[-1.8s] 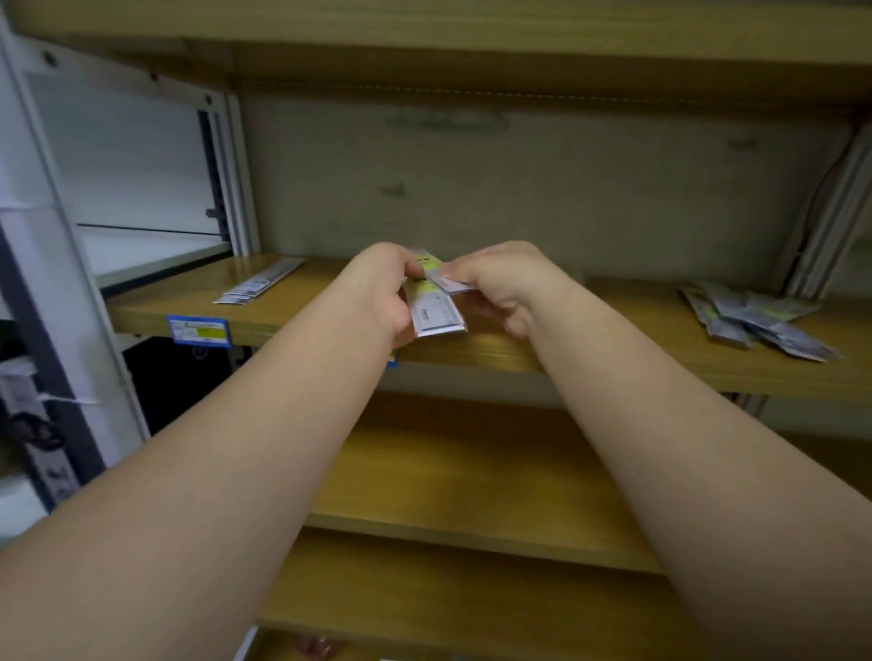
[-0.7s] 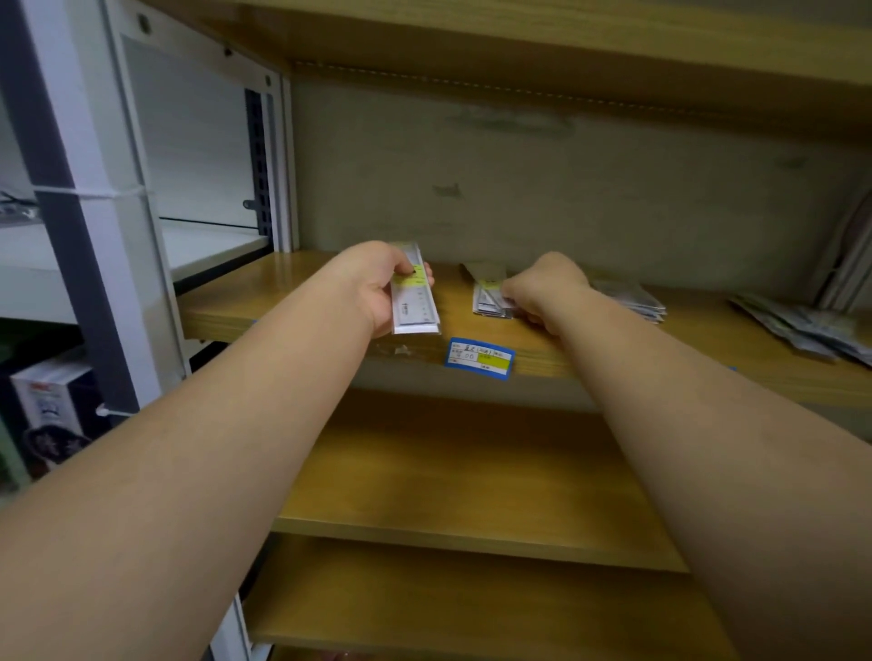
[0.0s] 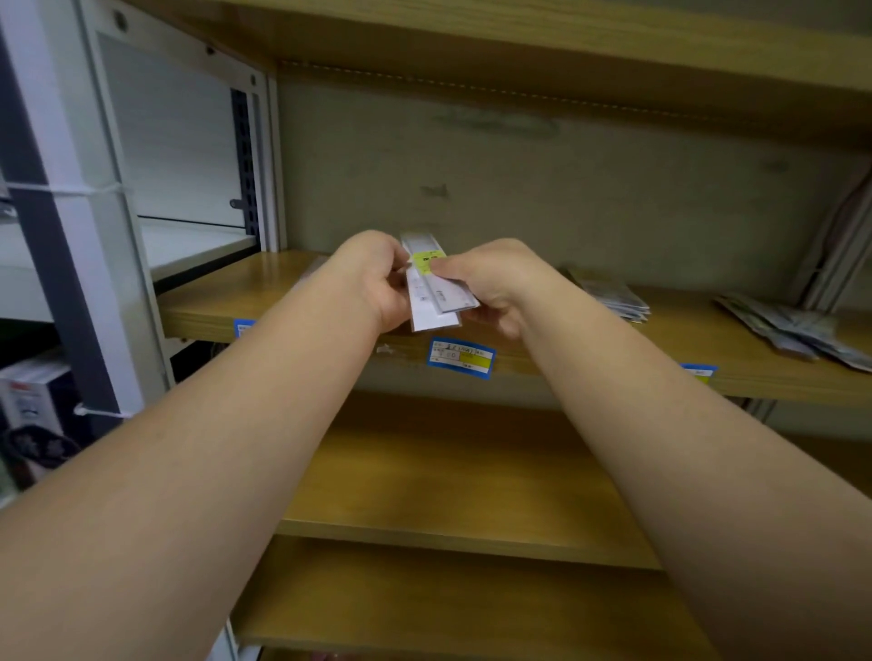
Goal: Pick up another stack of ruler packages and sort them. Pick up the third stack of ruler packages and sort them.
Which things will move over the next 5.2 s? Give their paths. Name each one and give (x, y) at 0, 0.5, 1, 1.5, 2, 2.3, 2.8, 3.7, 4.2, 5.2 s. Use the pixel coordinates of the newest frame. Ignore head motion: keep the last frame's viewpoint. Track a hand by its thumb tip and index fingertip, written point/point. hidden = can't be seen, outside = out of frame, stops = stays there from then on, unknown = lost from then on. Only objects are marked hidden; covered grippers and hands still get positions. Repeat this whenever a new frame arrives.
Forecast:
green-label ruler package: (435, 270) (479, 252) (475, 285) hidden hidden hidden hidden (478, 291) stops
white and blue ruler package: (426, 304) (416, 286) (403, 286) (421, 290) (448, 280) (482, 278) (444, 256) (314, 278) stops
left hand: (405, 275)/(423, 269) (400, 276)/(404, 263) (390, 273)/(397, 264) (401, 274)/(415, 271) (435, 266)/(448, 235) (425, 268)/(437, 240) (375, 272)/(391, 249) (242, 230)/(258, 227) (511, 237)/(479, 210) (817, 324)/(796, 335)
right hand: (429, 271)/(437, 280) (476, 247)/(485, 259) (492, 284)/(493, 290) (403, 278)/(424, 311) (426, 272)/(436, 289) (483, 270)/(476, 275) (442, 242)/(446, 260) (335, 268)/(338, 272) (535, 258)/(542, 245) (857, 329)/(827, 334)

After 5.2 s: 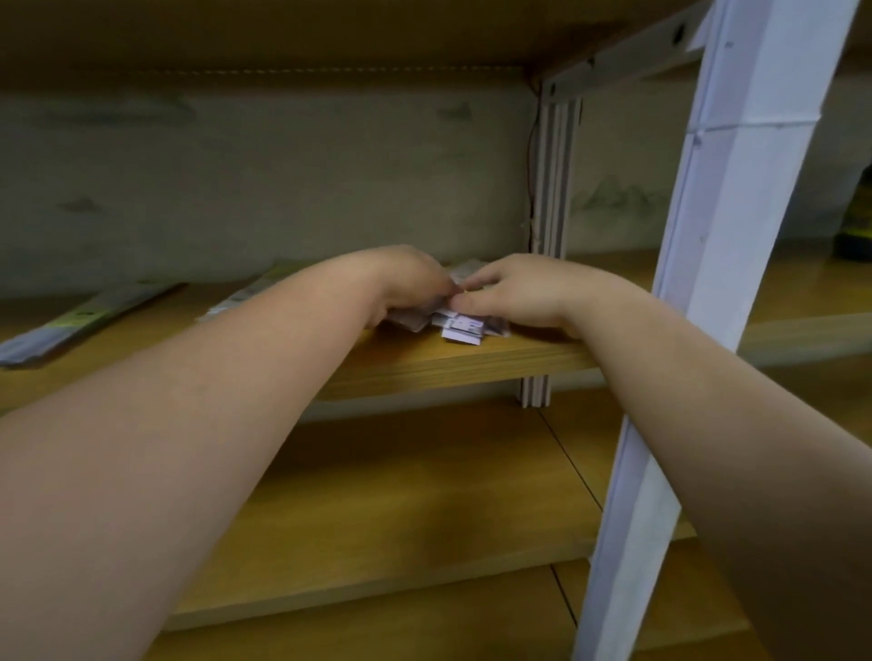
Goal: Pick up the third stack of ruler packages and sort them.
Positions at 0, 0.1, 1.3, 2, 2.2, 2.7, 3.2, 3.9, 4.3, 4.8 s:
bunch of assorted ruler packages: (456, 308) (469, 307) (18, 326) outside outside outside outside outside outside outside
green-label ruler package: hidden hidden (244, 262) outside outside outside outside outside (39, 285) (45, 334)
left hand: (456, 290)/(454, 304) (458, 293)/(459, 299) (252, 275)/(256, 246) outside outside outside outside outside outside outside
right hand: (448, 294)/(454, 300) (448, 294)/(450, 293) (266, 300)/(263, 290) outside outside outside outside outside (68, 282)/(66, 299) (2, 284)/(58, 264)

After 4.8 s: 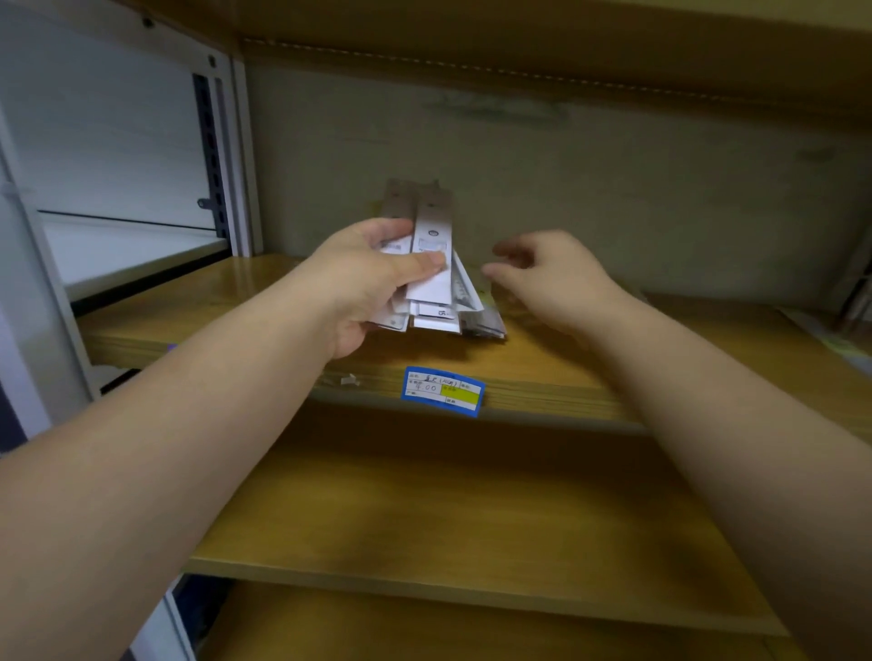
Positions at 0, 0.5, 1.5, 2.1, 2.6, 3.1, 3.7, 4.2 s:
bunch of assorted ruler packages: (424, 264) (446, 274) (443, 270) (457, 272) (293, 256) (206, 263) (359, 266) (427, 266)
white and blue ruler package: (432, 245) (461, 256) (478, 232) (504, 265) (403, 260) hidden hidden (275, 292)
white and blue ruler package: hidden hidden (456, 263) (470, 262) (305, 244) (217, 252) (372, 257) (470, 262)
left hand: (445, 263)/(415, 227) (475, 271)/(438, 237) (475, 259)/(431, 222) (489, 274)/(448, 232) (323, 249)/(282, 203) (229, 259)/(200, 210) (387, 257)/(351, 226) (464, 262)/(427, 228)
right hand: (483, 262)/(496, 249) (470, 303)/(491, 288) (486, 286)/(500, 284) (506, 280)/(504, 281) (414, 267)/(414, 273) (298, 276)/(305, 279) (373, 247)/(369, 259) (467, 258)/(467, 270)

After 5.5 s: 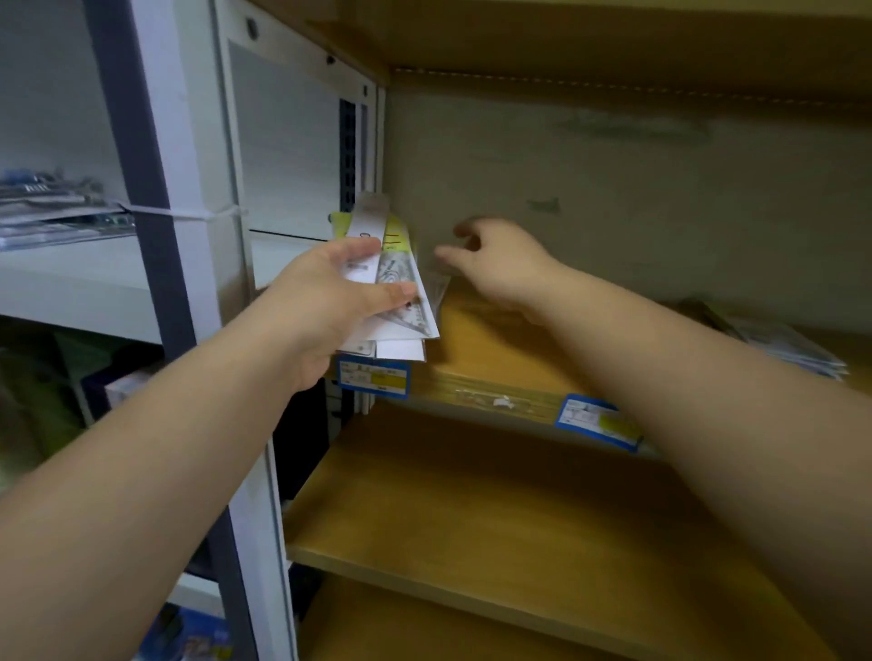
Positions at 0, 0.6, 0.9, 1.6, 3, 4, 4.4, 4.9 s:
bunch of assorted ruler packages: (384, 279) (556, 282) (633, 292) (681, 295) (678, 286) (398, 230) (347, 241) (442, 261)
yellow-topped set square package: (401, 279) (576, 279) (665, 293) (797, 301) hidden (777, 338) stops
white and blue ruler package: hidden hidden hidden (675, 305) (802, 292) (481, 292) (418, 309) (422, 301)
yellow-topped set square package: hidden hidden hidden hidden (691, 283) (421, 229) (374, 239) (471, 259)
white and blue ruler package: (362, 259) (540, 255) (624, 264) (674, 275) (674, 275) (384, 224) (331, 233) (429, 248)
left hand: (420, 286)/(384, 233) (599, 285)/(552, 234) (689, 302)/(632, 243) (729, 309)/(674, 246) (728, 313)/(678, 246) (436, 248)/(404, 190) (378, 263)/(351, 208) (479, 274)/(441, 213)
right hand: (436, 244)/(460, 228) (580, 329)/(578, 303) (694, 336)/(685, 318) (835, 328)/(842, 321) (785, 351)/(754, 342) (475, 306)/(484, 296) (399, 281)/(407, 302) (469, 270)/(469, 280)

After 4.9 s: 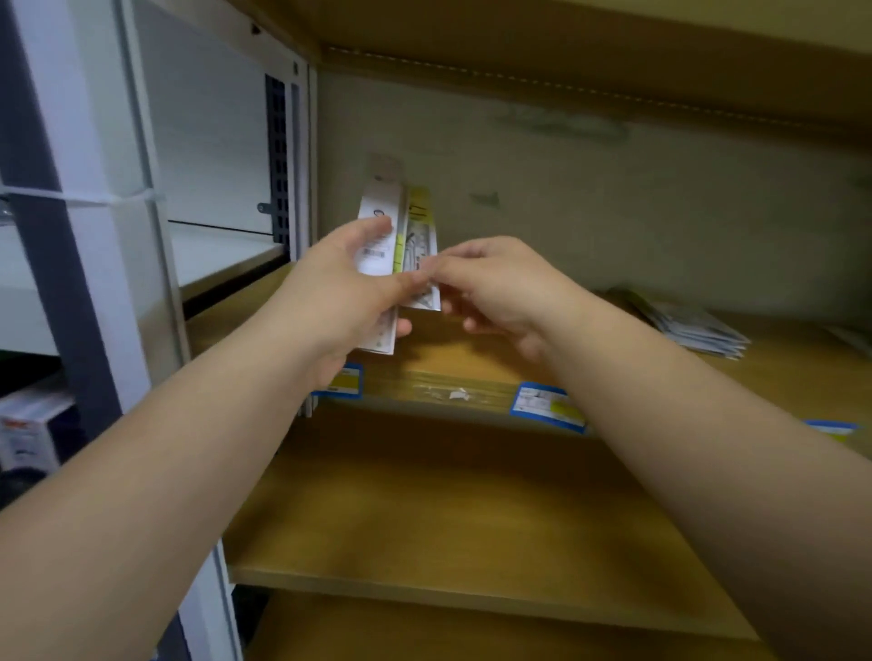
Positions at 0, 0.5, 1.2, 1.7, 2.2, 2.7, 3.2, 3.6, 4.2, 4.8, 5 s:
bunch of assorted ruler packages: (392, 253) (551, 275) (624, 293) (635, 311) (584, 301) hidden hidden hidden hidden hidden hidden
yellow-topped set square package: (421, 251) (579, 267) (690, 311) (689, 314) stops
white and blue ruler package: (379, 240) (530, 260) (598, 274) (626, 277) (602, 264) (504, 269) (368, 281) (363, 288) stops
green-label ruler package: hidden hidden hidden hidden (573, 296) (415, 267) (273, 245) (316, 258) (547, 297) (569, 305) (550, 309)
left hand: (432, 267)/(389, 203) (592, 297)/(554, 236) (666, 318)/(629, 252) (661, 307)/(619, 239) (625, 300)/(595, 254) (450, 260)/(399, 206) (289, 237)/(237, 187) (332, 256)/(312, 211) (559, 309)/(560, 274) (510, 286)/(500, 262) (507, 285)/(499, 263)
right hand: (421, 262)/(420, 273) (596, 293)/(596, 281) (719, 321)/(727, 316) (683, 294)/(669, 303) (615, 291)/(598, 294) (509, 248)/(513, 274) (371, 249)/(375, 271) (377, 245)/(381, 270) (549, 347)/(544, 286) (573, 313)/(578, 313) (556, 311)/(563, 306)

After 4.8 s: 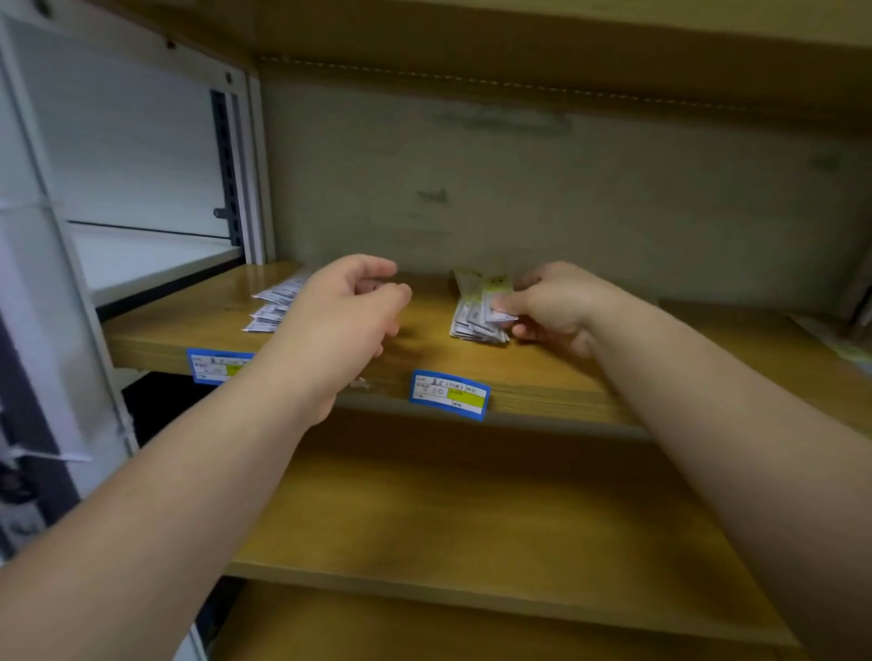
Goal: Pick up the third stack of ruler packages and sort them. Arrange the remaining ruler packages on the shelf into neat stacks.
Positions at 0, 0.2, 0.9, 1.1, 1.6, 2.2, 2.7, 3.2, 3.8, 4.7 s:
green-label ruler package: (837, 342) (837, 342) (837, 342) (837, 342) (837, 342) (855, 363) outside outside (758, 304) (481, 305)
left hand: (401, 277)/(398, 255) (395, 275)/(395, 256) (487, 262)/(484, 245) (607, 283)/(585, 255) outside/(871, 328) outside outside outside (787, 313)/(753, 301) (309, 264)/(312, 273)
right hand: (494, 305)/(503, 305) (478, 303)/(493, 298) (539, 303)/(555, 274) (714, 332)/(734, 294) outside outside outside outside (847, 327)/(823, 294) (467, 286)/(479, 292)

